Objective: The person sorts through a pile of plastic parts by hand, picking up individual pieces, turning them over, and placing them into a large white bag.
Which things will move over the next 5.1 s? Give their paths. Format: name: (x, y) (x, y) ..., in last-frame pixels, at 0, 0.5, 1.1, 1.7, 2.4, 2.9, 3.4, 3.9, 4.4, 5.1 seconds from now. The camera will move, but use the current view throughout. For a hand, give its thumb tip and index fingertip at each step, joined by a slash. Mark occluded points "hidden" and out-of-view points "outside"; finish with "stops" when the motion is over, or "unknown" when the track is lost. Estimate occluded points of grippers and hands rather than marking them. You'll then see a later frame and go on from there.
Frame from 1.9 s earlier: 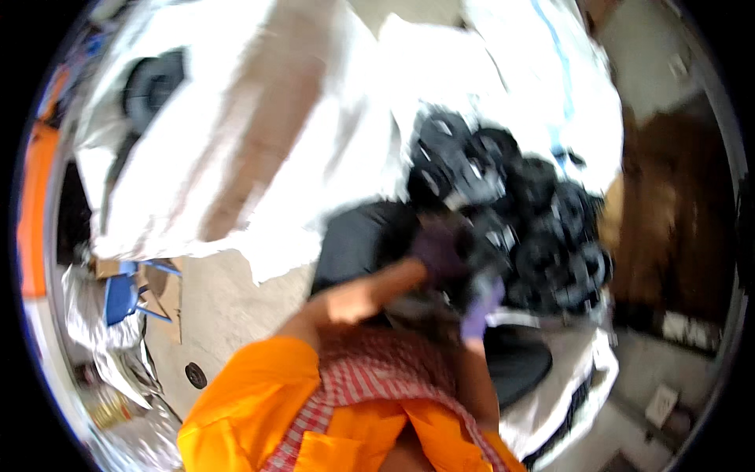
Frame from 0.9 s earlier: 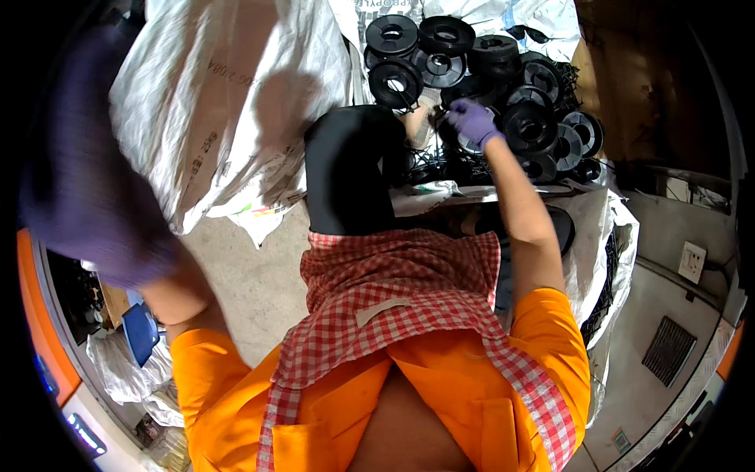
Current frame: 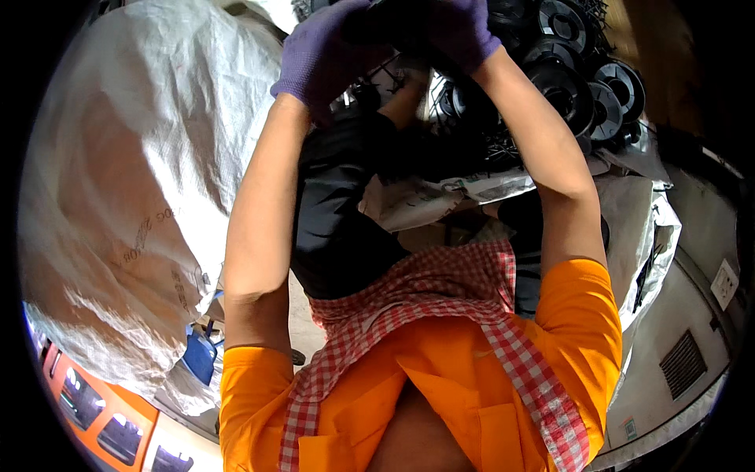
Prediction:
black plastic spool: (395, 21) (352, 13) (346, 23) (400, 51) (468, 214) (458, 241) (451, 258) (462, 209) (465, 184) (461, 168)
left hand: (382, 45)/(367, 10) (374, 29)/(346, 4) (373, 38)/outside (406, 82)/(392, 41) (492, 241)/(473, 171) (487, 251)/(491, 198) (470, 225)/(479, 203) (468, 214)/(476, 196) (479, 213)/(473, 177) (476, 208)/(460, 162)
right hand: (401, 5)/outside (361, 163)/(357, 141) (364, 166)/(365, 147) (402, 179)/(403, 155) (464, 193)/(481, 161) (469, 238)/(474, 201) (473, 238)/(460, 224) (477, 220)/(475, 181) (474, 205)/(471, 180) (476, 179)/(472, 163)

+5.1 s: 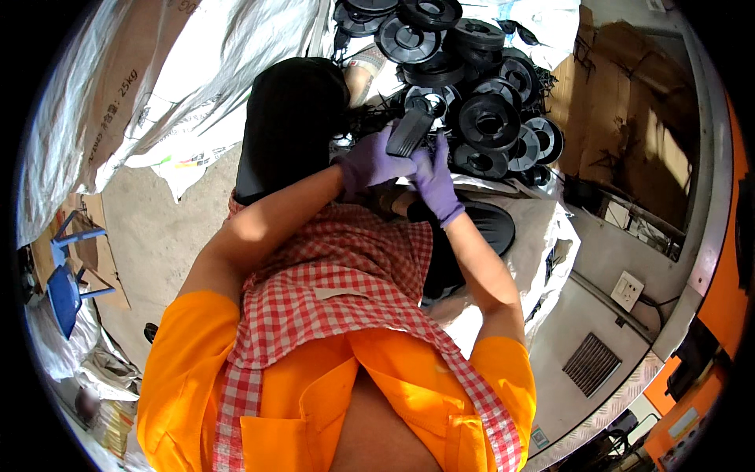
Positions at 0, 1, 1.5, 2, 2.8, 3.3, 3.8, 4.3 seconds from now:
black plastic spool: (409, 136) (374, 72) (368, 79) stops
black plastic spool: (429, 104) (433, 113) (438, 118) (434, 140) (421, 150) (424, 134) (434, 130) (382, 77)
black plastic spool: (433, 68) (433, 68) (433, 68) (433, 68) (433, 68) (433, 68) (433, 68) (433, 86)
left hand: (414, 168)/(408, 134) (409, 101)/(389, 82) (437, 135)/(427, 116) (413, 151)/(428, 142) (419, 144)/(433, 132) (424, 154)/(435, 126) (428, 157)/(430, 120) (370, 85)/(354, 67)
right hand: (418, 149)/(411, 145) (420, 139)/(430, 107) (464, 136)/(464, 126) (436, 169)/(435, 158) (423, 177)/(426, 142) (431, 147)/(445, 126) (436, 128)/(424, 134) (435, 110)/(432, 89)

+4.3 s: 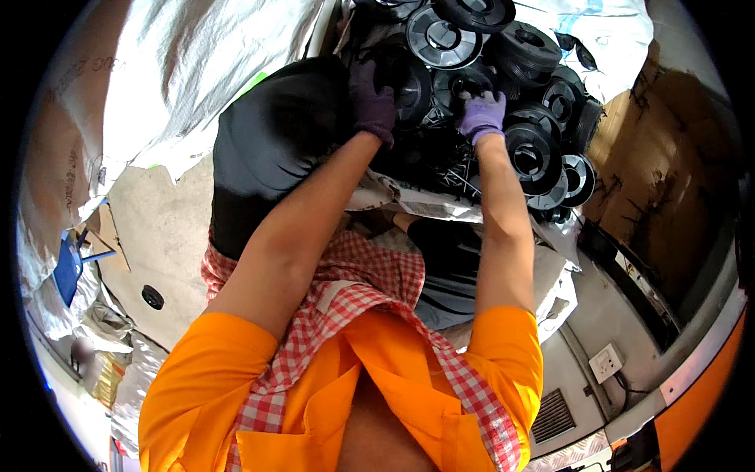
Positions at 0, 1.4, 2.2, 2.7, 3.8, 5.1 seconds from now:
black plastic spool: (465, 92) (429, 139) (433, 171) (457, 165) hidden (424, 85)
black plastic spool: (528, 156) (528, 156) (528, 156) (528, 156) (410, 72) (404, 216)
left hand: (388, 86)/(371, 61) (432, 190)/(444, 151) (431, 210)/(453, 168) (440, 201)/(456, 146) (445, 111)/(432, 90) (410, 211)/(423, 208)
right hand: (462, 120)/(463, 93) (445, 150)/(452, 132) (422, 196)/(449, 162) (477, 156)/(438, 150) (461, 112)/(464, 107) (415, 244)/(398, 241)

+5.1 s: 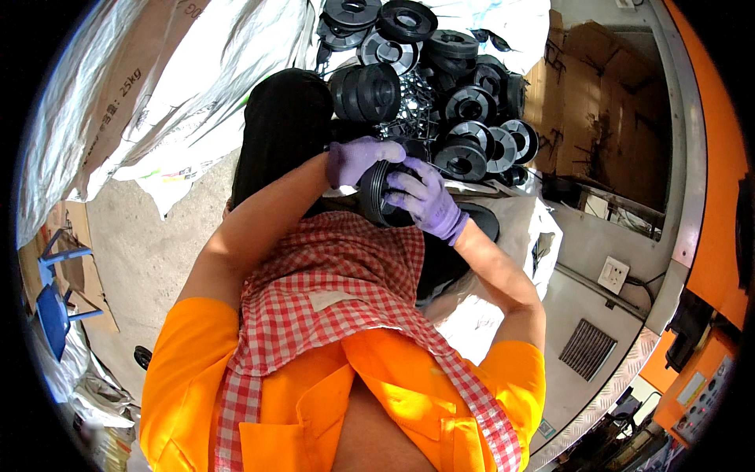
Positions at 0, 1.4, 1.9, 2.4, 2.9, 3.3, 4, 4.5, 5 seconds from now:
black plastic spool: (342, 93) (342, 93) (342, 93) (350, 81) (411, 72) hidden hidden hidden hidden
black plastic spool: (359, 93) (359, 93) (359, 93) (369, 83) (428, 89) hidden hidden hidden hidden
black plastic spool: (379, 92) (379, 92) (379, 92) (379, 88) (437, 111) hidden hidden hidden hidden
black plastic spool: (387, 192) (405, 144) (449, 160) (411, 75) (451, 128) hidden hidden hidden hidden
black plastic spool: (459, 160) (459, 160) (459, 160) (459, 160) (459, 160) (460, 157) (463, 152) (456, 151) (432, 43)
left hand: (396, 164)/(404, 163) (414, 165)/(411, 147) (418, 154)/(446, 148) (344, 70)/(319, 76) (424, 88)/(398, 64) unknown
right hand: (404, 202)/(391, 195) (397, 173)/(414, 145) (426, 157)/(420, 136) (414, 82)/(429, 70) (439, 132)/(434, 121) unknown

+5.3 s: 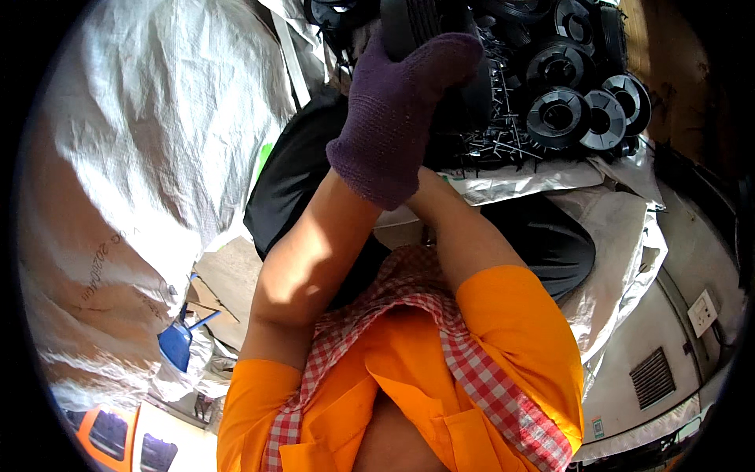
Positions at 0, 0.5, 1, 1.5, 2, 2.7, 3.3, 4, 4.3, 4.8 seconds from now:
black plastic spool: (427, 41) (403, 57) (401, 136) (432, 223) (427, 207) (441, 186) (455, 200) (390, 76) (375, 94) (375, 94)
black plastic spool: (558, 117) (558, 117) (558, 117) (558, 117) (558, 117) (558, 117) (558, 117) (578, 110) (598, 122) (429, 147)
left hand: (470, 79)/(482, 47) (425, 66)/(444, 46) (426, 131)/(411, 94) (446, 249)/(448, 205) (437, 234)/(443, 197) (442, 217)/(439, 179) (446, 225)/(445, 177) (396, 80)/(367, 55) (460, 112)/(440, 59) (423, 151)/(419, 113)
right hand: (404, 147)/(408, 139) (459, 127)/(463, 117) (542, 97)/(562, 95) (445, 201)/(450, 167) (432, 210)/(442, 177) (430, 203)/(442, 164) (469, 166)/(435, 160) (584, 109)/(608, 77) (610, 131)/(617, 110) (481, 89)/(473, 58)

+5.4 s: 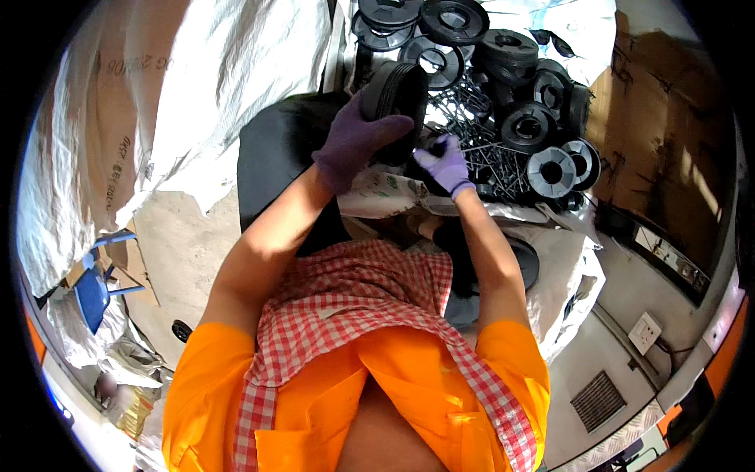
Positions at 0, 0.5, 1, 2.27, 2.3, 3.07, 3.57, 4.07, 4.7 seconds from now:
black plastic spool: (395, 106) (421, 196) (442, 160) (429, 90) (414, 84) (411, 97) (409, 106) (409, 106) hidden
black plastic spool: (527, 126) (527, 126) (527, 126) (529, 123) (530, 123) (435, 118) (440, 179) (431, 182) (430, 114)
left hand: (413, 126)/(407, 98) (420, 191)/(432, 183) (434, 197)/(442, 151) (438, 111)/(418, 76) (427, 105)/(406, 74) (448, 136)/(439, 113) (439, 200)/(456, 176) (436, 202)/(449, 175) (432, 148)/(413, 100)
right hand: (426, 153)/(443, 138) (427, 213)/(415, 209) (425, 186)/(435, 157) (513, 111)/(532, 123) (513, 107)/(537, 123) (449, 172)/(458, 170) (465, 166)/(467, 153) (437, 195)/(441, 172) (455, 146)/(459, 150)

